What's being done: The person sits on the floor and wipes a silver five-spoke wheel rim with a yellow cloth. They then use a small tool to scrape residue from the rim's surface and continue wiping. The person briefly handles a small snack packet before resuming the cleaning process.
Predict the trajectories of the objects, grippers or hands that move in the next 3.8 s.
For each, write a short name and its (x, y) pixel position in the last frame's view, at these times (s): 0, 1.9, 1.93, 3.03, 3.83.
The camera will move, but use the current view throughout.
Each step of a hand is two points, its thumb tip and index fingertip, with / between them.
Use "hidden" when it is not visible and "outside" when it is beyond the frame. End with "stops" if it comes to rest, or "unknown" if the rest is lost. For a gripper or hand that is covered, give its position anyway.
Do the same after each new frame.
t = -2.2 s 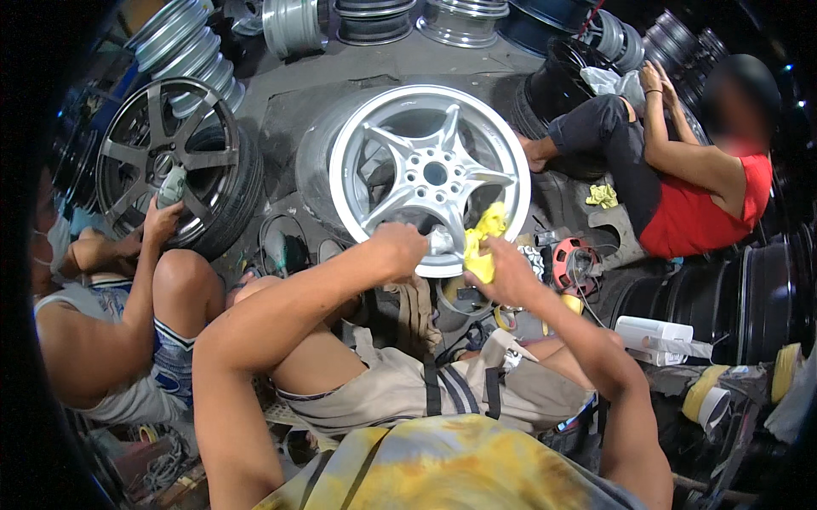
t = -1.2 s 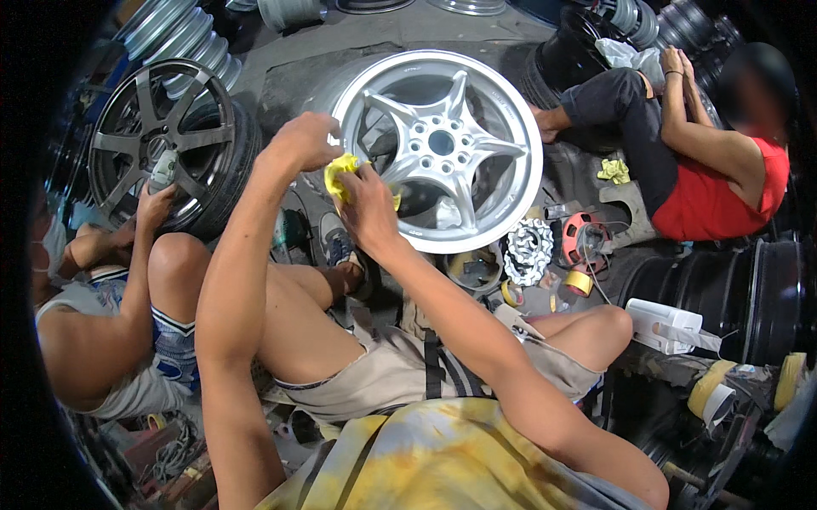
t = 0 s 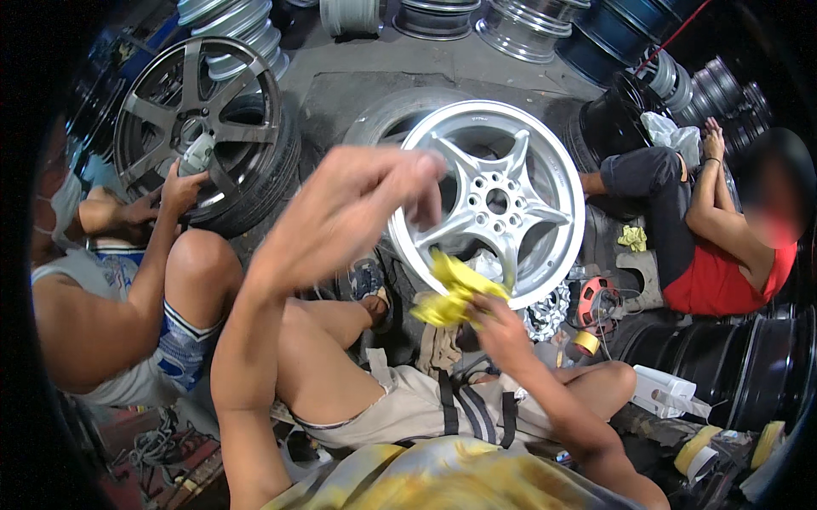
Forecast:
yellow cloth: (456, 291) (458, 347) (457, 348) (496, 245) (469, 202)
left hand: (412, 176)/(412, 219) (546, 226)/(509, 265) (547, 247)/(507, 271) (459, 175)/(434, 196) (462, 179)/(457, 173)
right hand: (485, 321)/(473, 302) (476, 324)/(478, 315) (461, 334)/(462, 320) (550, 320)/(551, 288) (457, 231)/(465, 205)

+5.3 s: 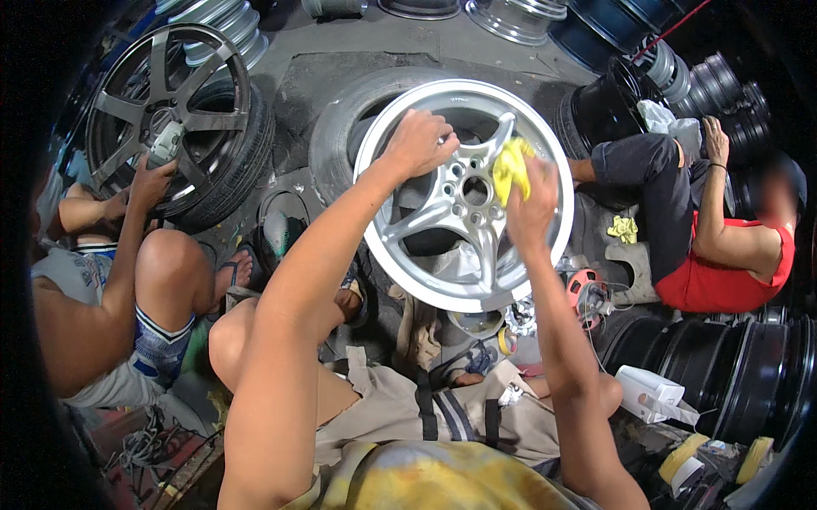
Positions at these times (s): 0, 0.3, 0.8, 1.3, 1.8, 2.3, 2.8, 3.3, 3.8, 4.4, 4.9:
silver five-spoke wheel rim: (474, 193) (471, 191) (460, 182) (444, 176) (436, 177) (441, 188) (436, 189) (444, 188) (460, 188) (467, 190) (467, 190)
yellow cloth: (512, 168) (488, 168) (474, 210) stops
gray sandpaper piece: hidden hidden hidden hidden hidden hidden hidden (534, 245) (586, 261) (584, 242) (532, 213)
chrome wheel center cap: (521, 315) (521, 315) (521, 315) (521, 315) (537, 303) (536, 302) (539, 298) (527, 311) stops
left hand: (453, 139)/(443, 139) (452, 137)/(443, 138) (452, 152)/(446, 126) (404, 127)/(410, 121) (389, 133)/(400, 115) (418, 318)/(419, 293) (424, 330)/(423, 311) (453, 334)/(448, 318) (516, 317)/(511, 305) (553, 239)/(554, 228) (505, 161)/(497, 152)
right hand: (519, 184)/(521, 156) (472, 202)/(463, 176) (478, 244)/(498, 212) (538, 311)/(540, 311) (539, 295)/(538, 295) (527, 268)/(534, 266) (512, 260)/(527, 252) (538, 244)/(541, 245) (595, 259)/(594, 254) (583, 282)/(620, 230) (544, 256)/(558, 240)

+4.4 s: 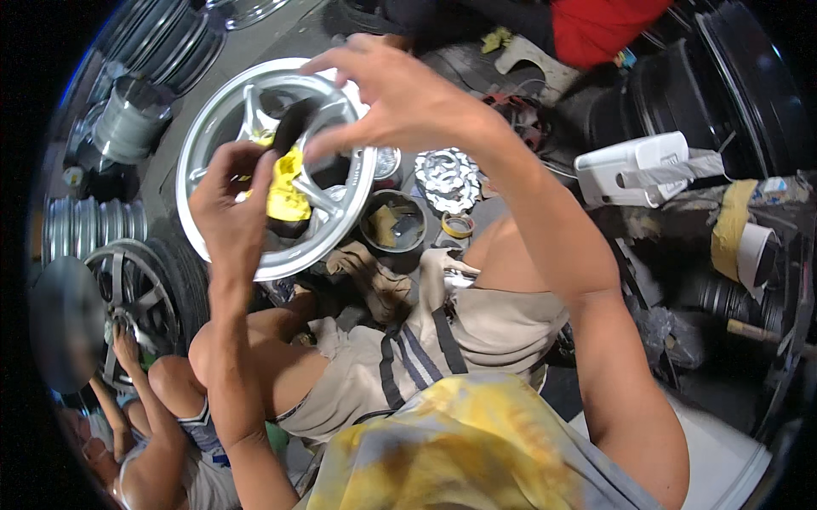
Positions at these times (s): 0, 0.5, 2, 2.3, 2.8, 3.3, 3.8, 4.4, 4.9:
gray sandpaper piece: (292, 126) (217, 176) (265, 214) (257, 211) (271, 118) (272, 118) (267, 121) stops
left hand: (269, 157)/(262, 150) (173, 180)/(180, 172) (240, 231)/(250, 224) (231, 225)/(240, 221) (297, 294)/(289, 287) (311, 334)/(306, 321) stops
right hand: (320, 154)/(319, 73) (217, 204)/(247, 165) (261, 222)/(261, 213) (252, 224)/(252, 210) (255, 121)/(272, 112) (258, 123)/(275, 112) (256, 125)/(273, 115) stops

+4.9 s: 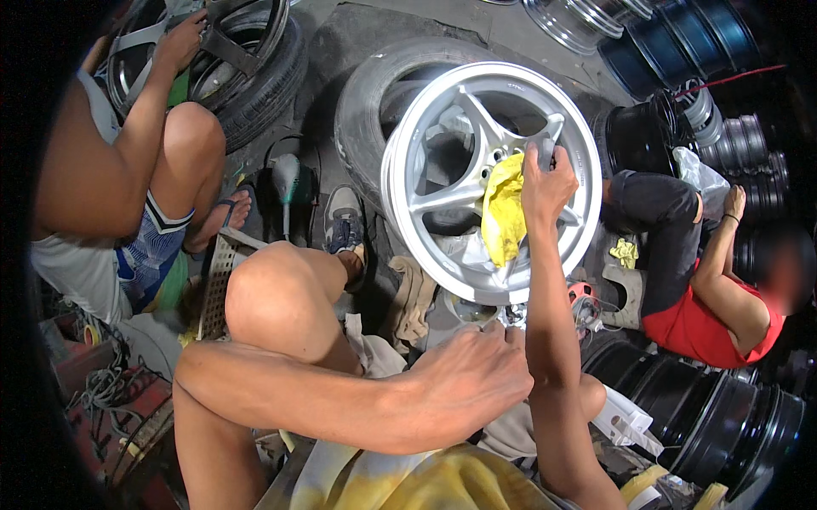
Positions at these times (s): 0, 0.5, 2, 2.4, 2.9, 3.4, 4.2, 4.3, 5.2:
gray sandpaper piece: (543, 153) (543, 163) (546, 154) (544, 151) (539, 158) (551, 167) (555, 327) hidden hidden
left hand: (478, 383)/(481, 369) (476, 382)/(479, 369) (479, 379)/(482, 366) (478, 378)/(480, 365) (479, 374)/(483, 360) (483, 354)/(482, 339) (495, 143)/(505, 116) (491, 142)/(503, 116) (475, 138)/(485, 116)
right hand: (535, 149)/(545, 160) (535, 157)/(543, 167) (536, 145)/(549, 155) (537, 140)/(554, 147) (536, 145)/(546, 159) (548, 156)/(556, 169) (553, 330)/(560, 329) (530, 325)/(538, 325) (517, 325)/(517, 336)

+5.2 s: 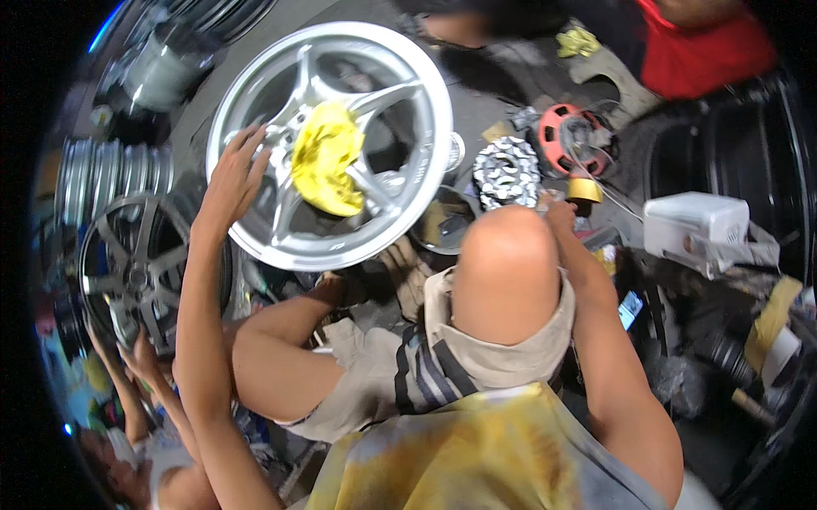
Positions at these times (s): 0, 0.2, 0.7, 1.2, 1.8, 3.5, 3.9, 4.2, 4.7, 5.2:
gold printed card with putty: hidden hidden hidden hidden (326, 194) (308, 158) (306, 153) (299, 151) (305, 158) (304, 159)
small metal scraper: hidden hidden hidden hidden (369, 66) (372, 173) (356, 181) (383, 153) (374, 143) (371, 144)
left hand: (264, 153)/(261, 129) (267, 151)/(263, 127) (252, 160)/(249, 141) (248, 166)/(248, 146) (207, 157)/(309, 151) (279, 167)/(292, 162) (278, 164)/(291, 155) (274, 162)/(284, 165) (271, 166)/(289, 153) (272, 165)/(288, 156)
right hand: (547, 199)/(560, 207) (543, 202)/(551, 204) (607, 244)/(619, 239) (609, 246)/(608, 234) (343, 115)/(348, 118) (387, 180)/(367, 169) (377, 183)/(361, 171) (394, 157)/(383, 148) (396, 161)/(361, 132) (393, 161)/(361, 133)

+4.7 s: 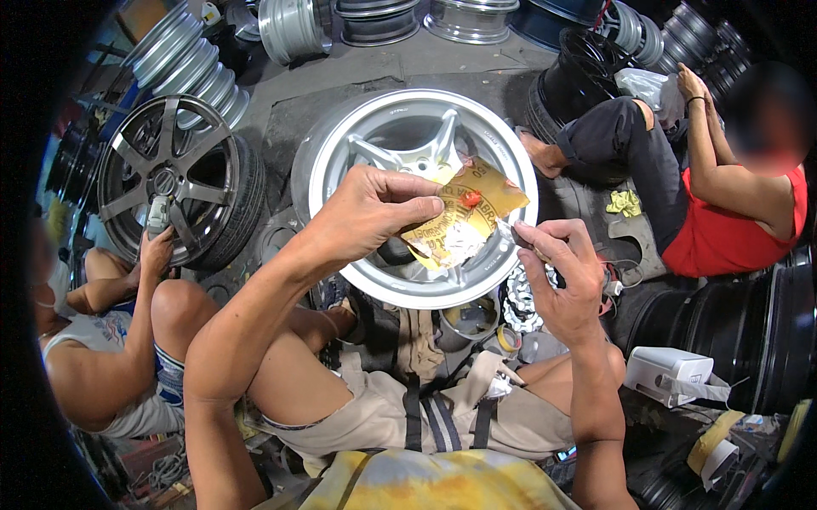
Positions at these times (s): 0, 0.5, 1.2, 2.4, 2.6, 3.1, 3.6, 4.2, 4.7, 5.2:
small metal scraper: (522, 237) (520, 237) (503, 236) (500, 236) (498, 236) (511, 240) stops
left hand: (440, 203)/(445, 200) (438, 203)/(440, 200) (446, 214)/(450, 213) (446, 212)/(449, 213) (448, 216)/(451, 216) (436, 208)/(437, 204) stops
right hand: (524, 255)/(524, 227) (523, 255)/(524, 228) (511, 254)/(510, 229) (510, 256)/(507, 232) (508, 256)/(506, 233) (520, 254)/(518, 234) stops

